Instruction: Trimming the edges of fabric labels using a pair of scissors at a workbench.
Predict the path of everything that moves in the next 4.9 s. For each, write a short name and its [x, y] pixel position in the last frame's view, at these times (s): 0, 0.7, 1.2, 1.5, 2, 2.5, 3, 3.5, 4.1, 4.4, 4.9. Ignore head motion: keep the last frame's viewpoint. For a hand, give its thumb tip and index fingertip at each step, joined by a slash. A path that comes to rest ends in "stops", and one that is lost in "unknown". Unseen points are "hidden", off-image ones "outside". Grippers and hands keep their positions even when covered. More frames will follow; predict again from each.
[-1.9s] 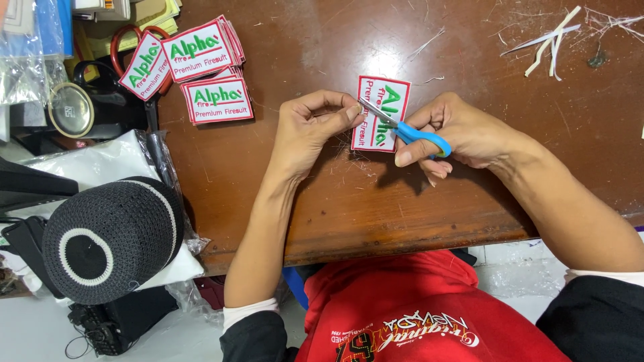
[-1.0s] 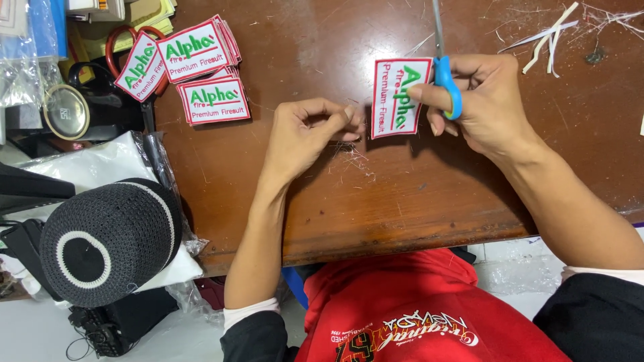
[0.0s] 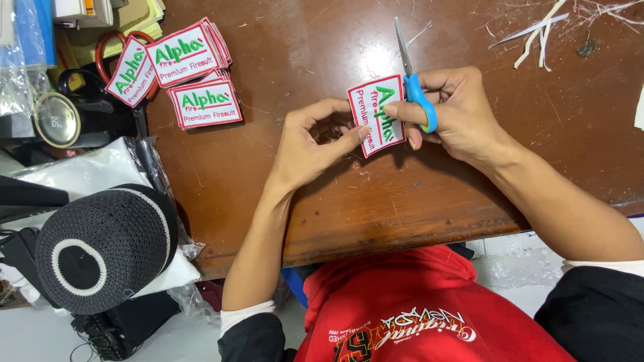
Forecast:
red-bordered white Alpha fabric label: [378, 115] [388, 102] [378, 109] [377, 112] [377, 114] [373, 123] [371, 135] [368, 147] [373, 147] [373, 132] [381, 106]
blue-handled scissors: [412, 83] [428, 70] [419, 78] [416, 81] [415, 83] [406, 93] [399, 101] [389, 113] [395, 111] [402, 95] [424, 75]
left hand: [369, 131]/[370, 114] [341, 101]/[349, 97] [351, 103]/[352, 102] [352, 108]/[351, 95] [354, 98]/[349, 87] [353, 97]/[347, 82] [324, 83]/[336, 91] [370, 126]/[367, 109] [328, 100]/[324, 132] [360, 124]/[348, 112] [319, 83]/[341, 100]
right hand: [384, 109]/[386, 107] [396, 96]/[399, 90] [389, 104]/[396, 104] [388, 107]/[393, 104] [386, 107]/[397, 105] [380, 117]/[391, 115] [383, 132]/[392, 130] [380, 147]/[383, 142] [382, 144]/[386, 141] [384, 125]/[391, 123] [393, 98]/[401, 96]

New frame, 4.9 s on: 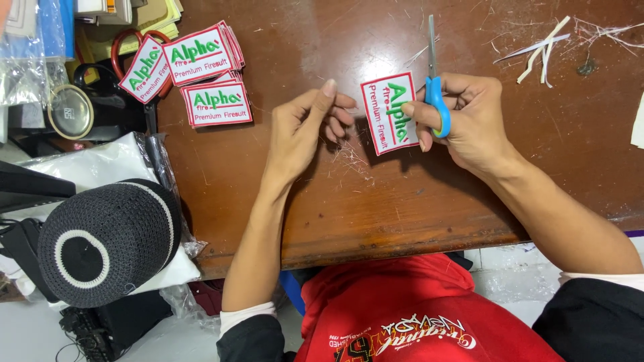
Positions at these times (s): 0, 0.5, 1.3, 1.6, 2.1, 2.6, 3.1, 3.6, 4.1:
red-bordered white Alpha fabric label: [390, 113] [393, 106] [402, 97] [390, 112] [384, 122] [383, 122] [381, 127] [378, 136] [382, 122]
blue-handled scissors: [433, 85] [439, 81] [452, 72] [434, 86] [424, 94] [423, 95] [419, 100] [412, 107] [422, 95]
left hand: [333, 87]/[352, 105] [366, 115]/[370, 107] [345, 98]/[352, 113] [371, 109]/[367, 102] [334, 87]/[335, 91] [315, 82]/[335, 94] [339, 99]/[342, 78] [331, 86]/[347, 74] [349, 98]/[359, 105]
right hand: [402, 105]/[409, 104] [407, 102]/[418, 105] [416, 93]/[431, 98] [401, 106]/[410, 102] [395, 114]/[404, 111] [397, 115]/[404, 111] [394, 121]/[402, 116] [392, 133]/[399, 129] [395, 117]/[402, 116]

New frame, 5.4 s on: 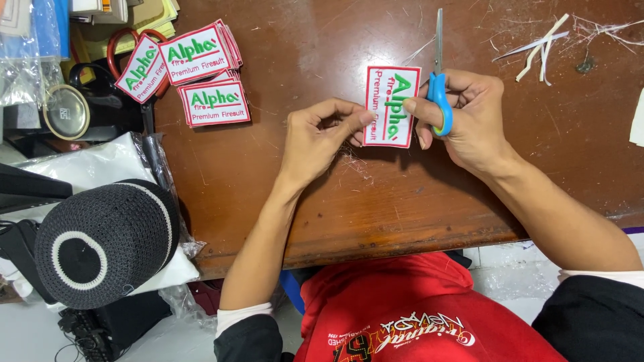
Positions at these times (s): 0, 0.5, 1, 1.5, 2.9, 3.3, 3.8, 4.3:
red-bordered white Alpha fabric label: [391, 107] [392, 104] [399, 95] [401, 91] [377, 121] [380, 145] [347, 139] [347, 128]
blue-handled scissors: [438, 81] [439, 81] [448, 74] [450, 73] [417, 99] [415, 106] [393, 134] [389, 149]
left hand: [370, 115]/[367, 113] [363, 110]/[365, 109] [358, 110]/[363, 105] [360, 110]/[366, 118] [348, 92]/[347, 90] [366, 140]/[365, 80] [332, 130]/[318, 122] [347, 118]/[336, 97]
right hand: [403, 99]/[411, 98] [405, 104]/[420, 107] [412, 95]/[426, 98] [414, 92]/[429, 100] [389, 118]/[398, 116] [398, 136]/[405, 138] [374, 170]/[381, 157] [361, 173]/[369, 154]

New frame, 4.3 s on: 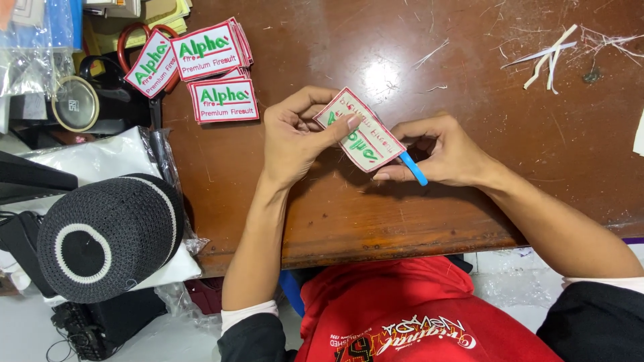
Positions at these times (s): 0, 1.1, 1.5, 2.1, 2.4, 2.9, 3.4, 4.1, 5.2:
red-bordered white Alpha fabric label: [359, 130] [356, 134] [357, 136] [360, 139] [363, 139] [364, 142] [365, 141] [373, 150] [356, 136]
blue-handled scissors: [401, 152] [395, 142] [395, 143] [395, 142] [395, 140] [394, 139] [394, 139] [442, 86] [410, 115]
left hand: [360, 119]/[349, 98] [356, 119]/[347, 95] [360, 122]/[351, 97] [364, 124]/[356, 99] [366, 126]/[358, 100] [369, 127]/[360, 97] [371, 129]/[364, 93] [382, 141]/[376, 97] [368, 114]/[363, 99]
right hand: [371, 175]/[380, 155] [382, 172]/[390, 164] [379, 175]/[388, 165] [380, 172]/[390, 164] [382, 170]/[391, 163] [382, 170]/[389, 163] [382, 165]/[387, 160] [398, 109]/[413, 106] [379, 153]/[387, 136]

